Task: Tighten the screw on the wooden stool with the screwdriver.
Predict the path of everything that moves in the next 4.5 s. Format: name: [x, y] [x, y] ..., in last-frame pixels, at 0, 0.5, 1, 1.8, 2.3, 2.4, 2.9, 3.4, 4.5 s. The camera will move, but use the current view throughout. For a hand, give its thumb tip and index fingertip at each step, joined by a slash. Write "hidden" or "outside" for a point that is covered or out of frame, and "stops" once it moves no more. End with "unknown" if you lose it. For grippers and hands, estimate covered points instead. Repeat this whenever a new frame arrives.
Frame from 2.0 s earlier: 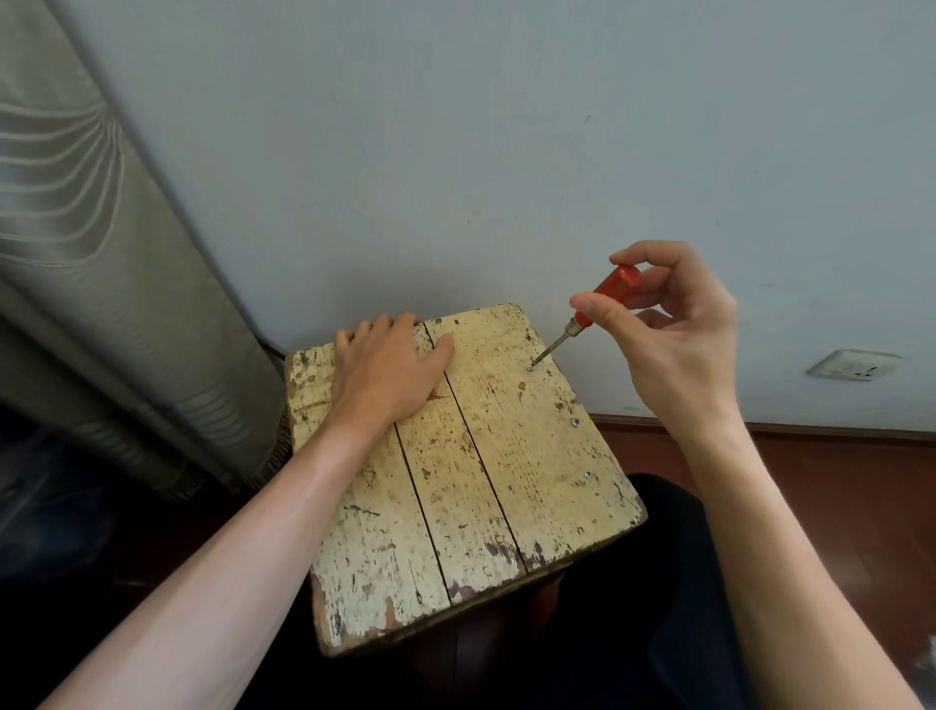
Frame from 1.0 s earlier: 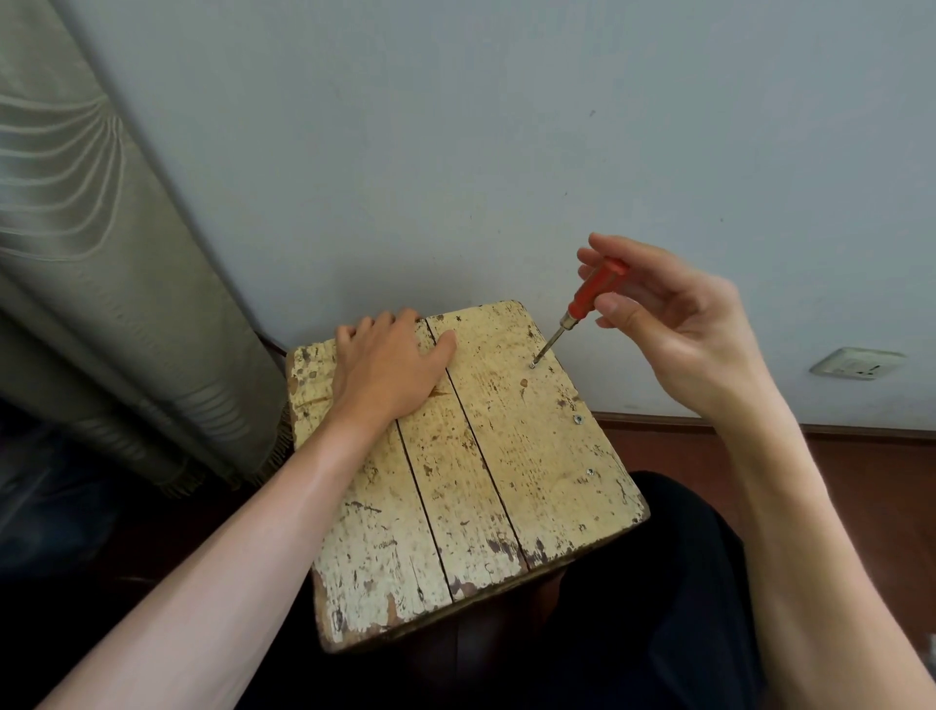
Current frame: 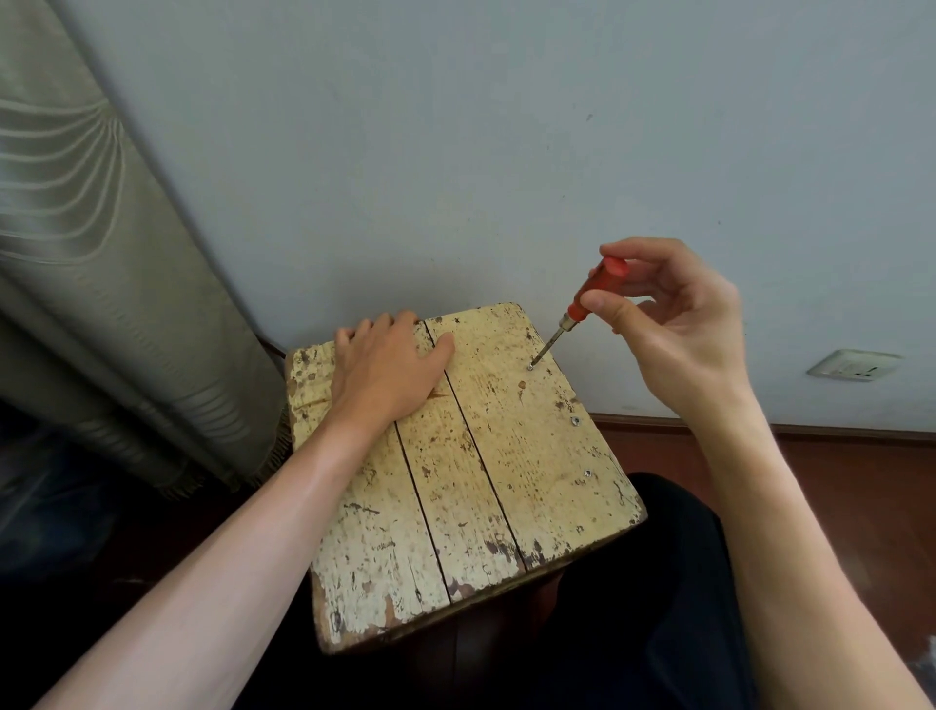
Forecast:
right hand: [586, 297]/[608, 250] [597, 306]/[592, 256] [581, 300]/[604, 252] [591, 303]/[605, 255] [569, 300]/[594, 257] [564, 294]/[589, 254] [592, 310]/[598, 256] [585, 315]/[583, 253] [567, 309]/[587, 264]

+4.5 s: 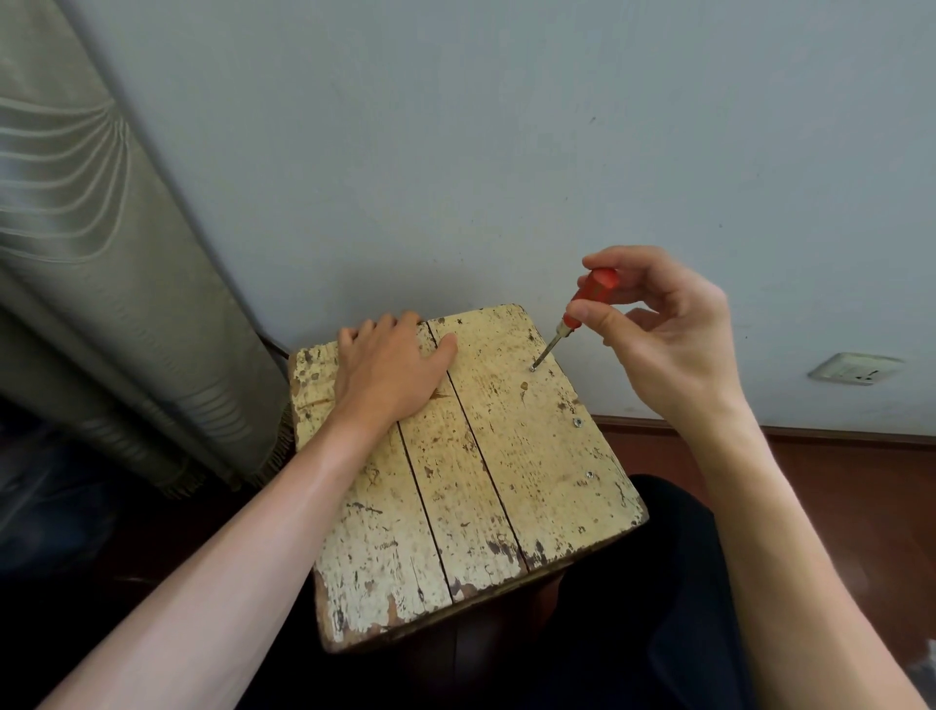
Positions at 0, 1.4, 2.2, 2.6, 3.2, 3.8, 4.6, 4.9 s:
right hand: [570, 311]/[591, 267] [596, 313]/[600, 259] [597, 315]/[591, 270] [592, 303]/[624, 266] [593, 306]/[606, 258] [605, 316]/[601, 272] [600, 313]/[603, 271] [576, 296]/[618, 267]

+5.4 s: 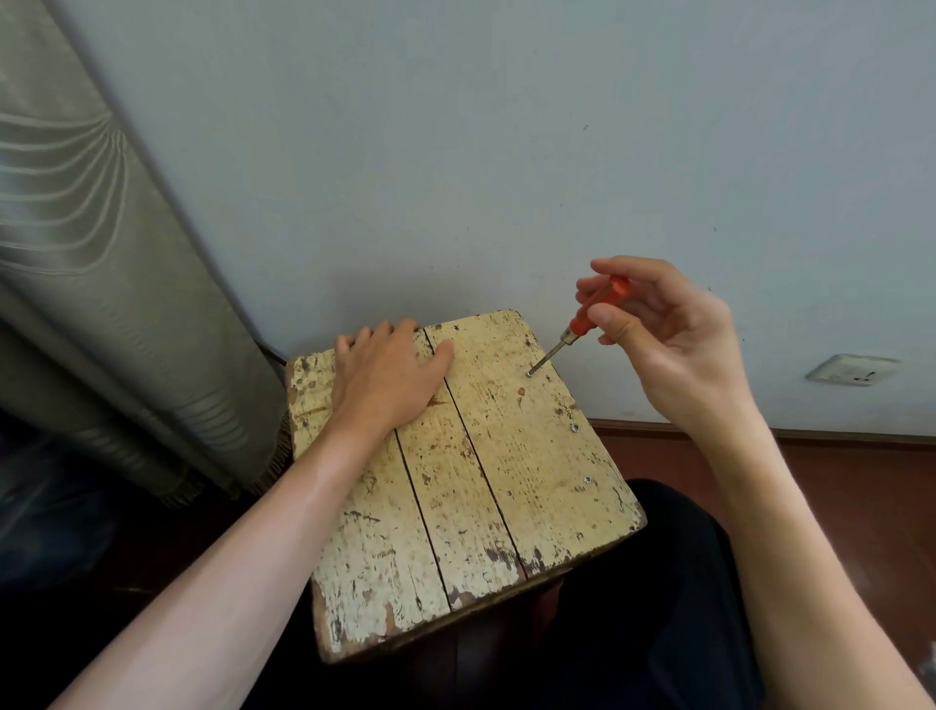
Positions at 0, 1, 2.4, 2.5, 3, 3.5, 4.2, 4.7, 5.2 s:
right hand: [593, 309]/[599, 268] [575, 309]/[597, 268] [576, 309]/[592, 258] [566, 307]/[584, 261] [592, 310]/[590, 265] [589, 307]/[587, 262] [588, 311]/[588, 264] [572, 308]/[597, 272] [585, 315]/[574, 270]

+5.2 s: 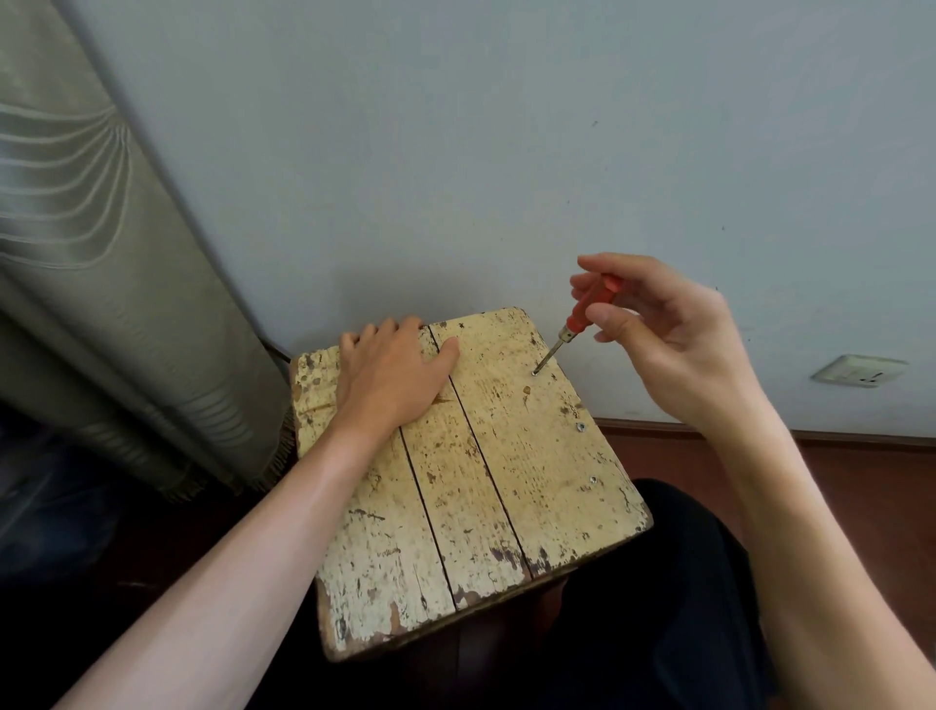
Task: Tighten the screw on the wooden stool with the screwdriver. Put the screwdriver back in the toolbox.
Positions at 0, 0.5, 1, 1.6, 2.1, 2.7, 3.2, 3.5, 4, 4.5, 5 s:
red-handled screwdriver: [578, 321] [582, 323] [577, 322] [581, 321] [576, 317] [571, 319] [570, 319] [574, 319] [572, 290] outside hidden
left hand: [454, 336]/[421, 327] [455, 337]/[420, 327] [455, 337]/[421, 329] [454, 337]/[420, 328] [454, 337]/[419, 327] [455, 337]/[420, 327] [454, 337]/[421, 328] [454, 336]/[422, 331] [447, 330]/[425, 316] [113, 443]/[150, 476] unknown
right hand: [594, 313]/[583, 268] [589, 298]/[594, 262] [580, 304]/[594, 264] [599, 309]/[594, 265] [581, 302]/[587, 261] [572, 304]/[584, 265] [572, 300]/[584, 268] [582, 295]/[589, 272] [563, 291]/[559, 274] outside/[841, 100] unknown

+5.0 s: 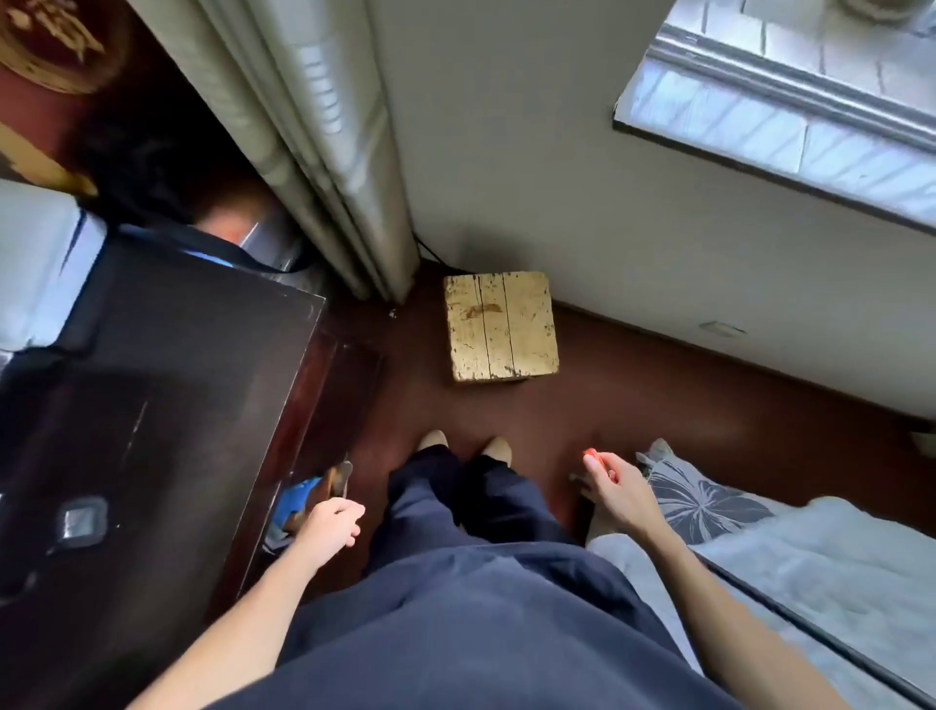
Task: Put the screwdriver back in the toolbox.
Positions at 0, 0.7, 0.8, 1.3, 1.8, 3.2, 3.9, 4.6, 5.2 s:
red-handled screwdriver: [589, 457] [499, 370] [481, 380] [344, 581] [287, 617] outside hidden hidden outside
left hand: [356, 519]/[359, 527] [347, 591]/[356, 587] [381, 630]/[389, 622] outside outside outside outside outside outside
right hand: [584, 459]/[580, 471] [499, 386]/[507, 380] [484, 397]/[493, 392] [355, 587]/[383, 563] [296, 634]/[308, 587] outside outside outside outside

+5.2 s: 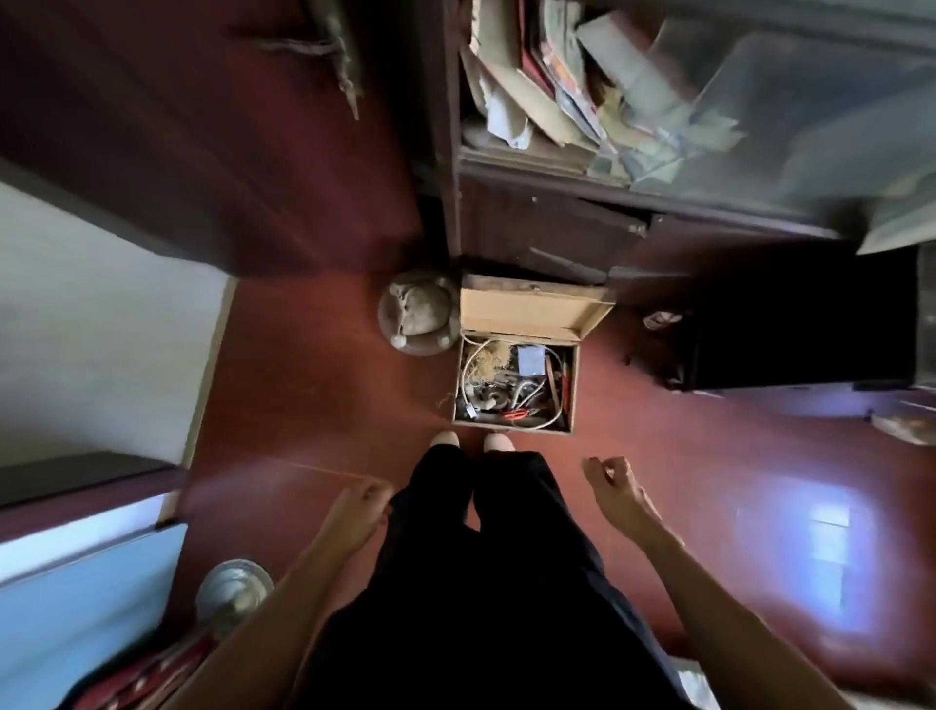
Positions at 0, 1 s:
red-handled screwdriver: [604, 467] [496, 389]
left hand: [383, 498]/[389, 511] [431, 464]/[436, 467]
right hand: [586, 465]/[600, 484] [492, 394]/[498, 394]

